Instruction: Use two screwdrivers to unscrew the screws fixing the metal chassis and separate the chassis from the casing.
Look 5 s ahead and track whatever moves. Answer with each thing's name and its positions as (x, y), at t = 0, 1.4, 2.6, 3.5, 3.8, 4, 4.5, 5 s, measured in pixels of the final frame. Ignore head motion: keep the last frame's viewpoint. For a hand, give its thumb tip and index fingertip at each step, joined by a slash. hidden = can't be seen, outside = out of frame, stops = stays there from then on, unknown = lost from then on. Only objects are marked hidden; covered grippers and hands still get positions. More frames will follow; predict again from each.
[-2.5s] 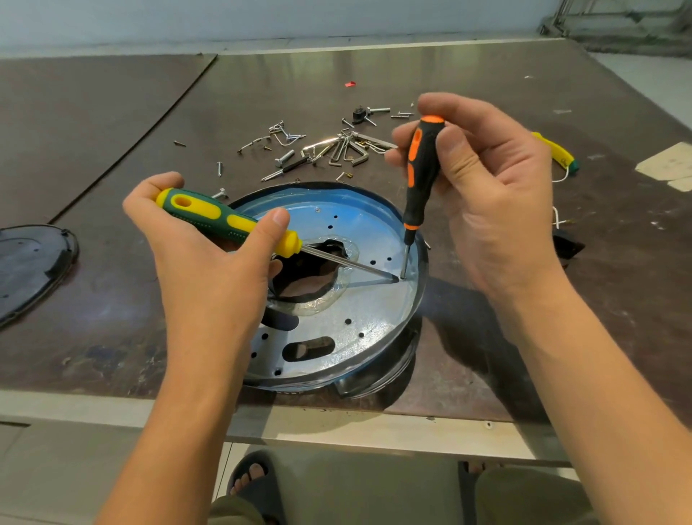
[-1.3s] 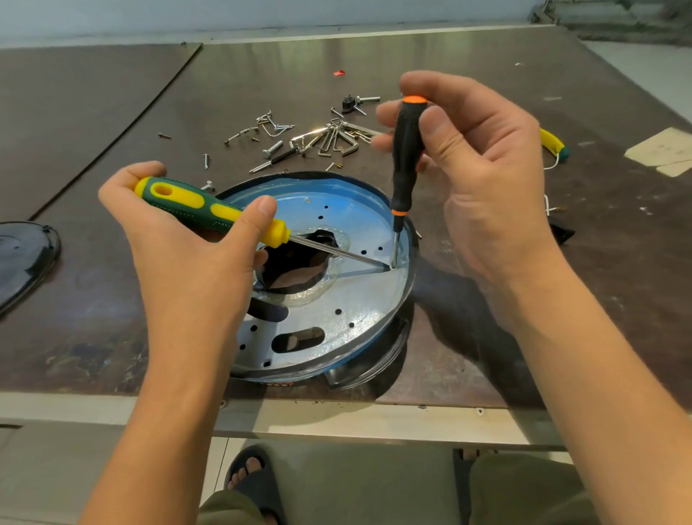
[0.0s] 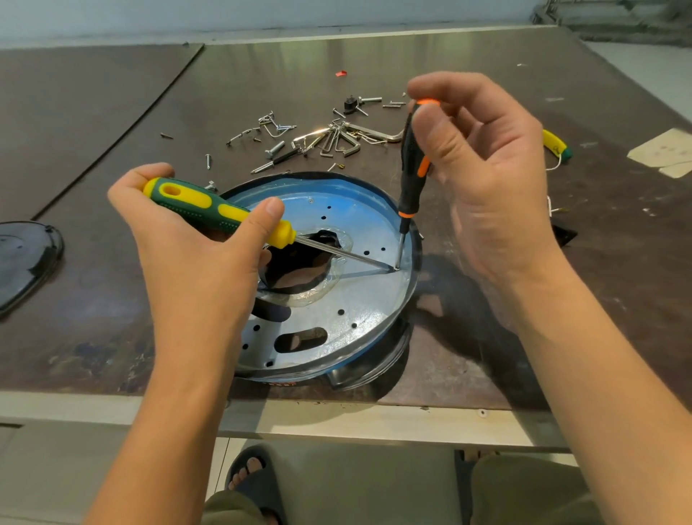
right hand: (412, 119)/(409, 97) (419, 123)/(403, 94) (421, 120)/(411, 93) (407, 125)/(401, 92) (402, 124)/(402, 93) (422, 121)/(406, 93) (398, 125)/(403, 96) (411, 125)/(415, 81)

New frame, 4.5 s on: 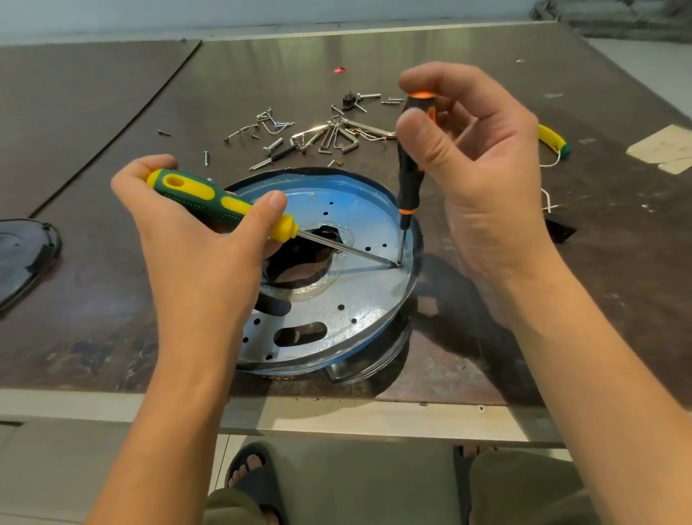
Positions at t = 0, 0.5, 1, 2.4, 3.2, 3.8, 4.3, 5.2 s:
right hand: (396, 120)/(401, 91) (409, 120)/(414, 75) (426, 103)/(413, 87) (436, 108)/(421, 81) (428, 105)/(414, 81) (408, 122)/(406, 79) (421, 110)/(408, 80) (411, 107)/(413, 81)

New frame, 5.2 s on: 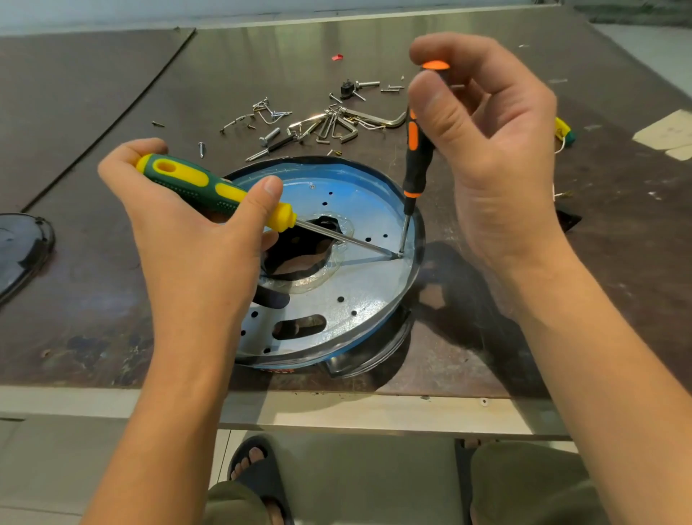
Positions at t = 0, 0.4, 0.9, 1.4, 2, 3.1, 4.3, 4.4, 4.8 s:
right hand: (411, 88)/(413, 60) (409, 90)/(411, 58) (411, 101)/(406, 57) (420, 94)/(410, 57) (424, 102)/(416, 52) (416, 90)/(415, 58) (433, 85)/(422, 55) (406, 91)/(416, 52) (419, 92)/(420, 48)

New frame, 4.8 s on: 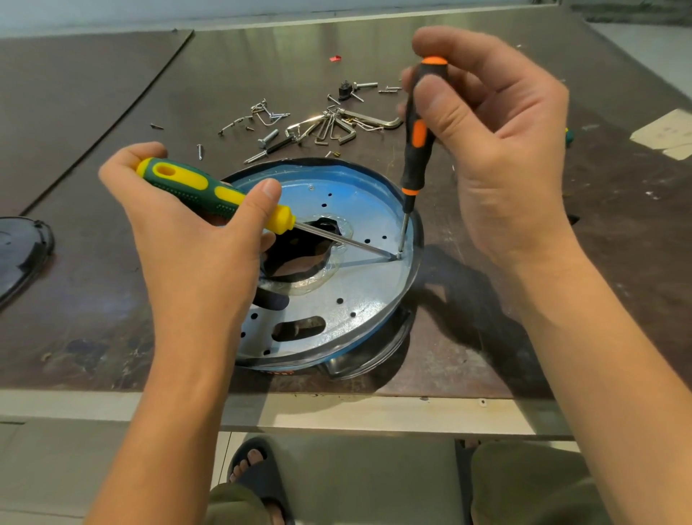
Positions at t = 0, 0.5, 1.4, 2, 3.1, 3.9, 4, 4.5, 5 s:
black and orange screwdriver: (417, 154) (417, 153) (415, 149) (421, 152) (418, 151) (415, 147) (412, 149) (488, 87) (414, 223)
right hand: (416, 95)/(416, 51) (423, 100)/(413, 61) (417, 100)/(419, 46) (409, 94)/(412, 59) (407, 105)/(415, 53) (422, 103)/(411, 58) (390, 117)/(405, 70) (436, 107)/(420, 82) (384, 256)/(395, 237)

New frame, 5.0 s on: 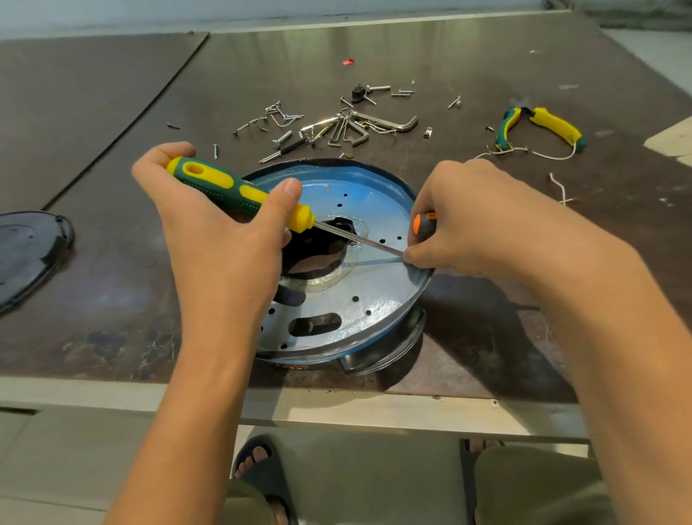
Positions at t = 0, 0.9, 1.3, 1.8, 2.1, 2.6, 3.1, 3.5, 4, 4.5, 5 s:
green and yellow screwdriver: (255, 196) (250, 196) (254, 197) (252, 198) (187, 164) (181, 191) (202, 196) (198, 188) (215, 187) (243, 190) (252, 195)
black and orange screwdriver: (428, 224) (445, 214) (443, 219) (492, 186) (445, 186) (452, 204) (479, 266) (485, 278) (482, 248) (530, 272) (504, 267)
round blue metal chassis with casing: (327, 263) (327, 263) (327, 263) (327, 263) (319, 259) (310, 250) (322, 262) (310, 238) (317, 231) (322, 247) (318, 256)
long silver screw: (410, 260) (413, 250) (412, 254) (459, 220) hidden hidden hidden hidden hidden hidden hidden
left hand: (291, 178)/(204, 147) (280, 173)/(196, 148) (287, 176)/(203, 145) (283, 178)/(206, 148) (218, 137)/(116, 108) (200, 163)/(114, 128) (221, 169)/(148, 138) (222, 160)/(140, 123) (238, 161)/(158, 132) (272, 164)/(195, 146) (283, 172)/(204, 154)
right hand: (398, 256)/(410, 238) (418, 227)/(419, 237) (394, 238)/(412, 241) (448, 193)/(456, 200) (404, 184)/(404, 164) (423, 207)/(437, 236) (436, 227)/(414, 222) (430, 239)/(421, 247) (426, 211)/(428, 205) (419, 241)/(445, 265) (425, 233)/(423, 245)

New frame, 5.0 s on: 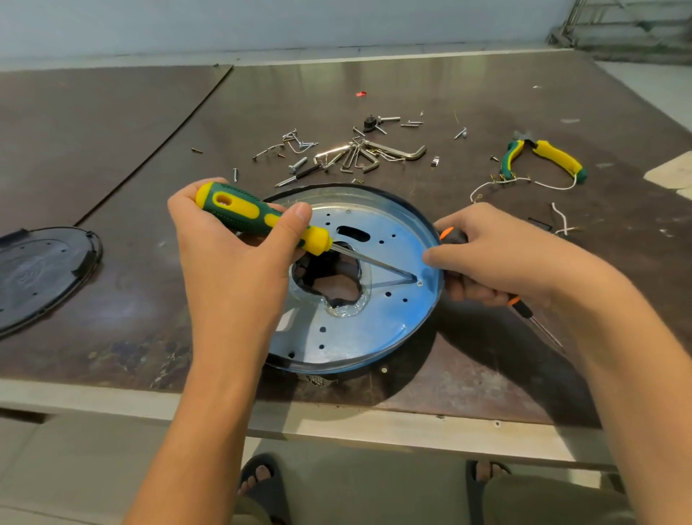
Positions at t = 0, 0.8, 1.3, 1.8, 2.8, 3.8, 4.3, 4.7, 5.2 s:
black and orange screwdriver: (506, 292) (462, 206) (453, 208) (442, 207) (443, 209) (442, 204) (438, 202) (430, 203) (440, 200)
left hand: (303, 202)/(234, 185) (295, 205)/(231, 187) (293, 210)/(233, 197) (298, 208)/(238, 197) (294, 202)/(230, 191) (294, 202)/(232, 189) (296, 200)/(231, 189) (296, 200)/(231, 189) (286, 199)/(228, 184)
right hand: (431, 258)/(429, 269) (463, 129)/(465, 150) (466, 134)/(445, 166) (462, 129)/(420, 143) (431, 142)/(419, 147) (426, 160)/(429, 130) (432, 164)/(433, 118) (437, 160)/(425, 123) (447, 149)/(434, 130)

